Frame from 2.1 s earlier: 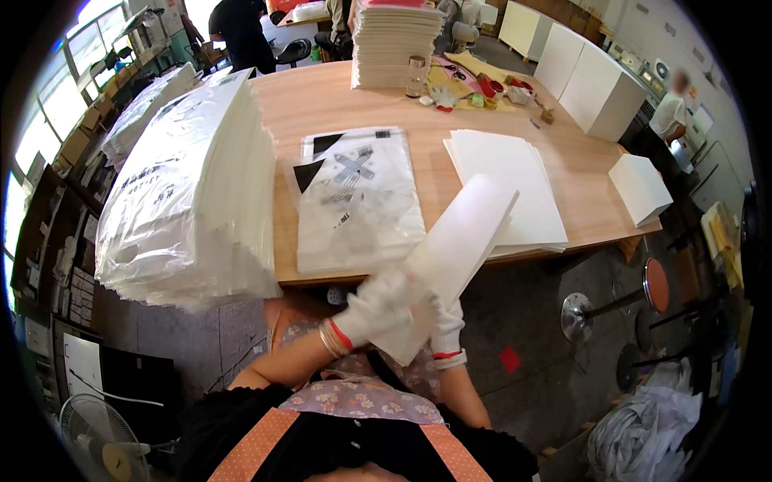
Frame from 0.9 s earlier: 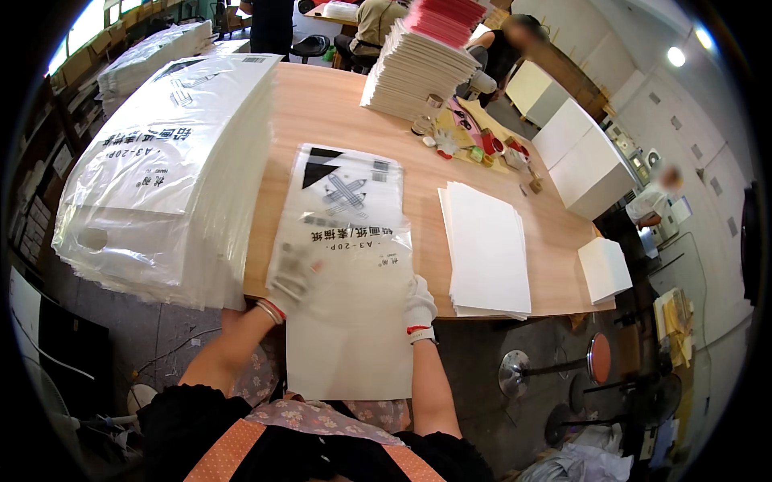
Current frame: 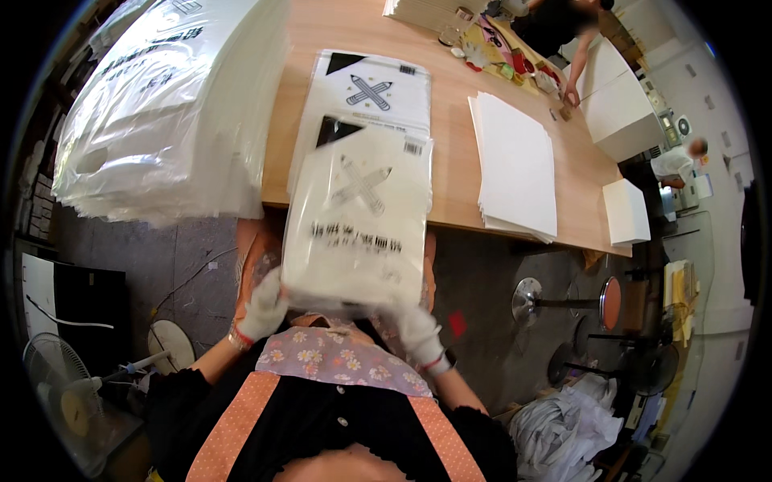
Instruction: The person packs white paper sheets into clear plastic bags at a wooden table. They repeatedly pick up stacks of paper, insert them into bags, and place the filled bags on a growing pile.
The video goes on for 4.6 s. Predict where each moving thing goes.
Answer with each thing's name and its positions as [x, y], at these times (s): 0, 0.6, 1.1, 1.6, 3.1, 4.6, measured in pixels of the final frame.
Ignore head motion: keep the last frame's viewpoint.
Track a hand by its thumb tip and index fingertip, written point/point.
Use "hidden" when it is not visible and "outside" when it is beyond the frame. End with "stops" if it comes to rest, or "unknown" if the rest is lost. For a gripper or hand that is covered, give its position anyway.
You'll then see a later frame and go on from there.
white paper sheaf: [359, 214] [369, 140] [161, 44] stops
clear printed plastic bag: [358, 229] [367, 149] [155, 52] stops
white paper sheaf: [516, 165] [516, 165] [516, 165] [516, 165] [516, 165] [438, 207]
left hand: [282, 294]/[286, 286] [351, 269]/[349, 263] [53, 169]/[53, 163] [321, 220]/[322, 212] [370, 109]/[371, 90] [411, 278]/[418, 246]
right hand: [399, 318]/[394, 303] [373, 243]/[378, 213] [199, 161]/[192, 153] [351, 289]/[346, 286] [356, 192]/[355, 175] [432, 241]/[431, 229]

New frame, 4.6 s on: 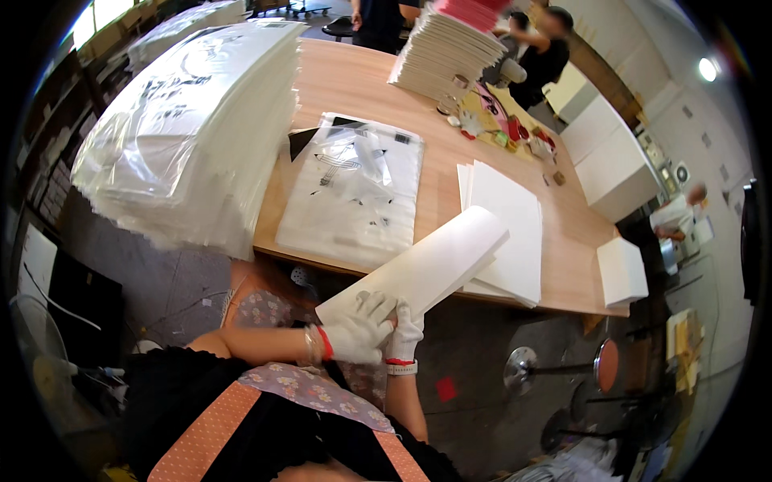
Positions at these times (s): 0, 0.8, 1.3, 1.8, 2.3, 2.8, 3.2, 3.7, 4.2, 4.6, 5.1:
white paper sheaf: [420, 271] [382, 259] [345, 280] [335, 293] [356, 265] [216, 55] [177, 94] stops
clear printed plastic bag: [347, 181] [361, 194] [355, 208] [330, 307] [356, 286] [212, 64] [173, 98] stops
left hand: [381, 336]/[391, 306] [385, 269]/[390, 255] [289, 239]/[288, 228] [271, 355]/[272, 346] [317, 313]/[317, 306] [76, 151]/[80, 147] [138, 245]/[140, 243] [267, 291]/[261, 277] [244, 286]/[244, 278] [223, 305]/[220, 298] [344, 252]/[339, 244]
right hand: [407, 302]/[409, 292] [402, 284]/[419, 270] [405, 262]/[413, 258] [387, 367]/[392, 372] [423, 348]/[415, 345] [287, 173]/[281, 164] [272, 275]/[268, 279] [395, 318]/[410, 301] [391, 319]/[399, 314] [396, 335]/[403, 334] [352, 321]/[354, 310]

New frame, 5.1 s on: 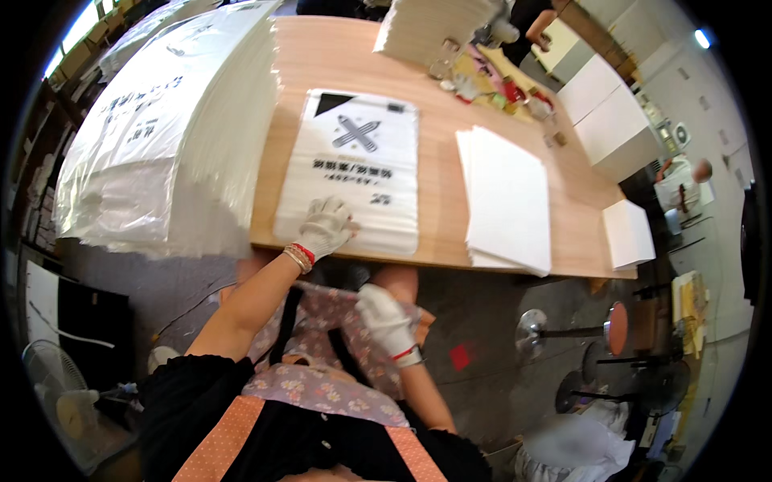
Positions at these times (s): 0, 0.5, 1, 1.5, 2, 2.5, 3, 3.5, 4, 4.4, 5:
white paper sheaf: [507, 199] [507, 199] [507, 199] [507, 199] [513, 203] [496, 218] [431, 262] [484, 260] [415, 249] [354, 254] [349, 273]
clear printed plastic bag: [352, 171] [348, 174] [360, 174] [342, 176] [347, 167] [347, 167] [347, 167] [358, 178] [396, 197] [372, 208] [365, 275]
left hand: [348, 236]/[342, 227] [346, 209]/[346, 215] [342, 179]/[344, 192] [348, 170]/[350, 145] [336, 300]/[342, 287] [421, 256]/[429, 262] [399, 318]/[403, 287] [384, 208]/[396, 184] [435, 284]/[454, 268] [368, 282]/[382, 264] [281, 315]/[276, 307]
right hand: [363, 307]/[365, 296] [340, 323]/[339, 313] [395, 224]/[400, 219] [358, 228]/[362, 215] [472, 239]/[493, 218] [455, 254]/[461, 251] [425, 297]/[422, 285] [448, 314]/[459, 301] [423, 293]/[429, 278] [407, 268]/[428, 251] [393, 321]/[406, 298]

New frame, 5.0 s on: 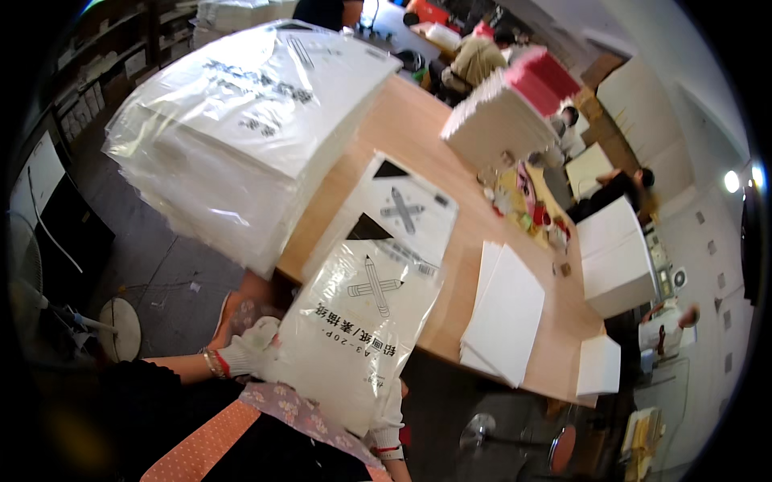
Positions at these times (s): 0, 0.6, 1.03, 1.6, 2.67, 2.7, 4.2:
white paper sheaf: [356, 331] [371, 289] [376, 295] [371, 298] [371, 318] [371, 319] [322, 39]
clear printed plastic bag: [353, 334] [358, 296] [360, 293] [358, 301] [372, 329] [372, 330] [322, 53]
left hand: [277, 343]/[275, 333] [278, 330]/[282, 319] [286, 330]/[295, 325] [282, 344]/[293, 336] [311, 374]/[323, 370] [311, 375]/[324, 370] [108, 85]/[128, 85]
right hand: [375, 385]/[393, 370] [392, 403]/[400, 389] [396, 347]/[408, 335] [390, 369]/[396, 366] [407, 419]/[411, 422] [406, 418]/[411, 425] [347, 222]/[340, 194]

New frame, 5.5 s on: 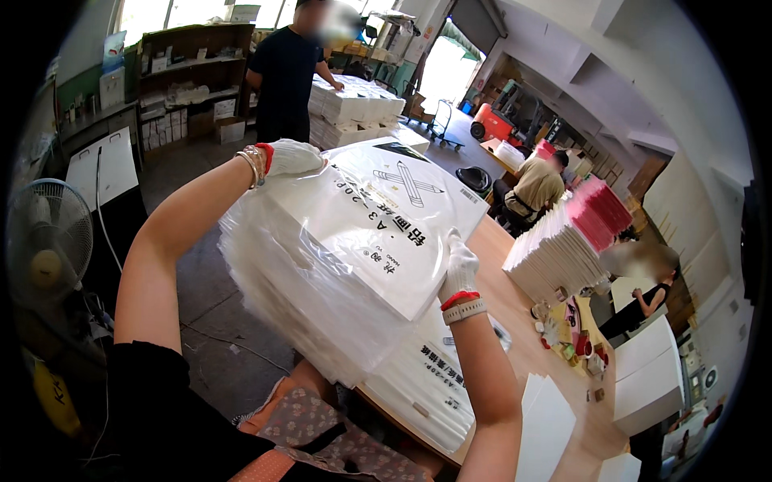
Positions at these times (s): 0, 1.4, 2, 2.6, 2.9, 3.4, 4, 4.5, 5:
clear printed plastic bag: [428, 368] [428, 368] [428, 368] [443, 368] [445, 369] [443, 367] [445, 369] [450, 356] [442, 357]
left hand: [328, 162]/[310, 167] [401, 410]/[401, 405] [427, 405]/[415, 402] [424, 402]/[412, 402] [421, 402]/[410, 401] [421, 396]/[414, 395] [451, 362]/[444, 373] [493, 366]/[492, 360] [406, 391]/[418, 373]
right hand: [454, 229]/[443, 236] [345, 474]/[346, 465] [359, 472]/[360, 462] [375, 453]/[362, 450] [363, 456]/[352, 452] [370, 439]/[359, 437] [453, 408]/[457, 405] [430, 384]/[448, 373] [489, 470]/[504, 465]

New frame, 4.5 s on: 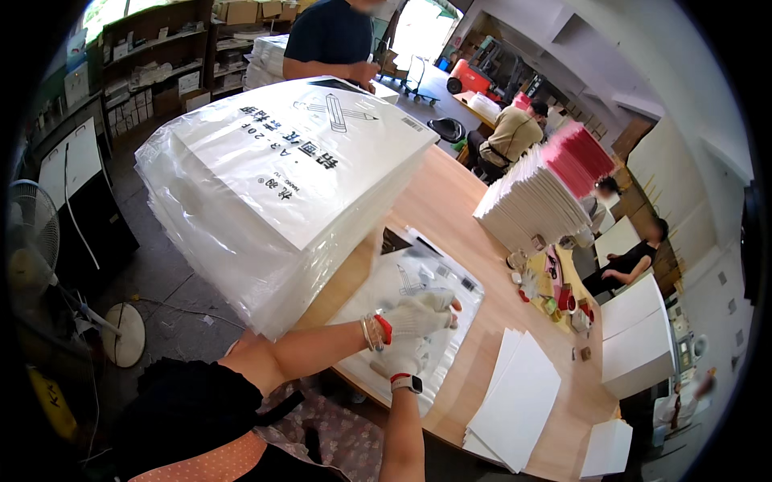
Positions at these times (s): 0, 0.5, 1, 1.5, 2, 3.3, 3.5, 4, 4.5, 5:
white paper sheaf: [517, 399] [517, 399] [527, 402] [439, 434] [420, 417] stops
left hand: [449, 316]/[449, 310] [345, 348]/[354, 326] [383, 432]/[387, 428] [397, 435]/[404, 423] [374, 422]/[390, 406] [427, 348]/[433, 341] [423, 347]/[432, 341] [416, 345]/[425, 337] stops
right hand: [389, 339]/[408, 326] [461, 435]/[478, 430] [499, 414]/[503, 412] [446, 477]/[443, 466] [406, 358]/[414, 349] [403, 433]/[407, 425] stops

